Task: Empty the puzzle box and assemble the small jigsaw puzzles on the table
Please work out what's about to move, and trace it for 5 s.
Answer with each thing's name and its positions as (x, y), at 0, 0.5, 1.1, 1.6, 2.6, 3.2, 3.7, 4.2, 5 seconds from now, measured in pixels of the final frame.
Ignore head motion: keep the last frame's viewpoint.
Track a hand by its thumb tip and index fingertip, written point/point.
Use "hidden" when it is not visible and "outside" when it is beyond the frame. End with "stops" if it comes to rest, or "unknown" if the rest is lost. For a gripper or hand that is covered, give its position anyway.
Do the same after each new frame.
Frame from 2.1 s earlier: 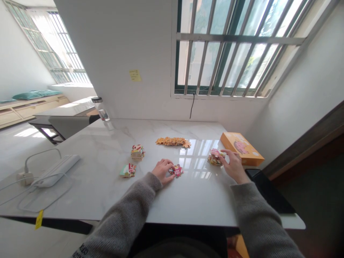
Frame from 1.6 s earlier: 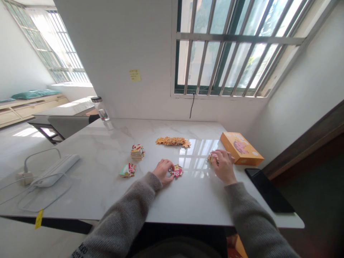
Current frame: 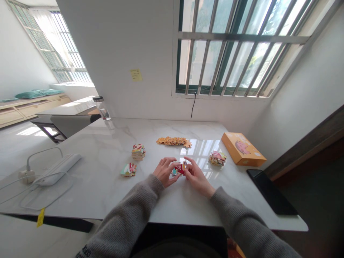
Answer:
red and white puzzle piece: (180, 169) (176, 169) (139, 150) (135, 148) (135, 147) (136, 148) stops
teal and pink puzzle piece: hidden hidden (176, 170) (176, 170) (176, 170) (176, 170) (176, 171) (183, 175) (182, 166)
left hand: (178, 175)/(180, 166) (172, 174)/(176, 169) (138, 155)/(139, 150) (133, 151)/(135, 148) (133, 151)/(136, 148) (136, 150)/(138, 146) (175, 176)/(177, 168) (179, 179)/(185, 172) (175, 175)/(179, 166)
right hand: (183, 169)/(183, 158) (186, 168)/(184, 157) (188, 171)/(186, 157) (187, 172)/(185, 158) (187, 173)/(185, 158) (187, 173)/(185, 159) (187, 174)/(181, 167) (188, 166)/(186, 158) (187, 171)/(184, 160)

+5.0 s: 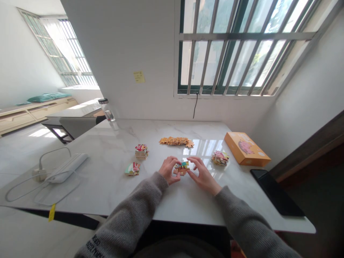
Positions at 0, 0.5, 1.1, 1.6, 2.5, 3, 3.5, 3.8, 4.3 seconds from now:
teal and pink puzzle piece: (184, 165) (206, 153) (221, 155) stops
brown and yellow puzzle piece: (181, 172) (180, 170) (180, 171) (187, 172) (186, 170) (188, 173) (185, 170) (168, 158) (140, 146)
left hand: (177, 174)/(181, 165) (176, 173)/(180, 166) (176, 175)/(177, 170) (182, 177)/(181, 173) (185, 177)/(187, 166) (182, 172)/(187, 166) (180, 174)/(184, 168) (163, 162)/(166, 159) (137, 150)/(139, 147)
right hand: (189, 170)/(186, 159) (209, 159)/(207, 154) (224, 158)/(223, 153) (191, 168)/(189, 161) (189, 170)/(187, 164) (190, 168)/(187, 160) (190, 166)/(188, 159) (191, 168)/(189, 159) (191, 170)/(188, 160)

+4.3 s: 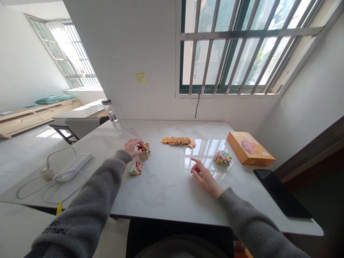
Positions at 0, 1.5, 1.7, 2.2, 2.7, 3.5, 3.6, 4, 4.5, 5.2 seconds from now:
small stack of puzzle pieces: hidden (174, 141) (174, 142) (173, 141) (176, 142) (182, 160) (183, 161) (185, 163) stops
left hand: (140, 150)/(142, 148) (178, 147)/(175, 136) (178, 145)/(176, 137) (172, 145)/(176, 139) (174, 145)/(180, 139) (183, 167)/(183, 149) (182, 167)/(183, 149) (184, 168)/(186, 151) (187, 172)/(188, 157) (187, 168)/(184, 160)
right hand: (193, 170)/(190, 160) (194, 171)/(191, 160) (195, 171)/(191, 159) (195, 171)/(190, 160) (195, 171)/(190, 160) (188, 161)/(184, 155) (188, 162)/(184, 156) (187, 165)/(184, 159) (190, 162)/(189, 159) (191, 163)/(189, 157)

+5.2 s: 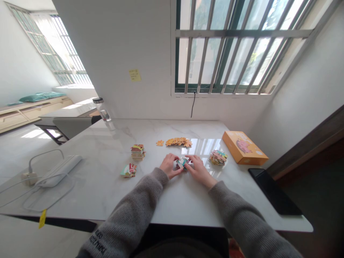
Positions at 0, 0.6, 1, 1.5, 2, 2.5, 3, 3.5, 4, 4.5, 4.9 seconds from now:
mint and white puzzle piece: (183, 161) (185, 162) (183, 160) (179, 154) (136, 144) (137, 145) stops
orange-backed dark teal puzzle piece: (160, 143) (160, 143) (160, 143) (160, 143) (160, 143) (160, 143) (160, 143) (160, 143) (166, 153) (183, 162) (182, 170)
left hand: (182, 169)/(179, 161) (183, 170)/(185, 164) (182, 166)/(181, 162) (174, 162)/(176, 160) (133, 149)/(133, 147) (133, 151)/(134, 149) (148, 147)/(152, 145) (164, 147)/(164, 144) (165, 154)/(164, 152) (180, 167)/(178, 164) (185, 168)/(186, 161)

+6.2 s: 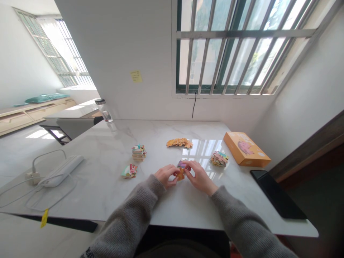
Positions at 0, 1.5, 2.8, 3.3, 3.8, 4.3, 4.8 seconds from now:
orange-backed dark teal puzzle piece: (181, 174) (181, 168) (137, 147) (138, 147) (138, 147) hidden hidden
purple puzzle piece: (182, 164) (182, 164) (182, 164) (183, 164) (184, 165) (149, 149) (138, 147)
left hand: (176, 178)/(180, 175) (178, 173)/(182, 166) (134, 152)/(135, 150) (168, 163)/(171, 161) (180, 170)/(182, 166) (144, 153)/(146, 150) (134, 151)/(135, 148)
right hand: (186, 170)/(181, 165) (185, 166)/(186, 172) (189, 168)/(185, 166) (189, 168)/(185, 165) (188, 169)/(185, 162) stops

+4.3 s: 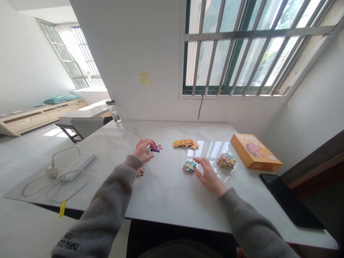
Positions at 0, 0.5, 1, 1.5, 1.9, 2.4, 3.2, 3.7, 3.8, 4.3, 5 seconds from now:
purple puzzle piece: (156, 148) (145, 146) stops
green multicolored puzzle piece: (190, 164) (190, 164) (190, 164) (190, 166) (185, 168) (138, 170) stops
dark blue and teal puzzle piece: hidden hidden hidden hidden (190, 166) (190, 166) (189, 165) (190, 167) (190, 169) (190, 166) (174, 159)
left hand: (152, 153)/(153, 149) (142, 151)/(143, 148) (153, 151)/(155, 150) (186, 170)/(190, 165) (179, 173)/(184, 169) (136, 175)/(139, 172) (132, 172)/(134, 170) (186, 173)/(186, 168) (188, 173)/(189, 168) (188, 171)/(186, 169) (170, 164)/(172, 160)
right hand: (196, 168)/(192, 160) (196, 168)/(192, 161) (194, 170)/(192, 166) (195, 170)/(192, 164) (193, 173)/(189, 164) (195, 170)/(191, 162) (194, 170)/(190, 165) (194, 171)/(191, 169) (194, 171)/(191, 170) (194, 170)/(190, 162) (196, 167)/(194, 156)

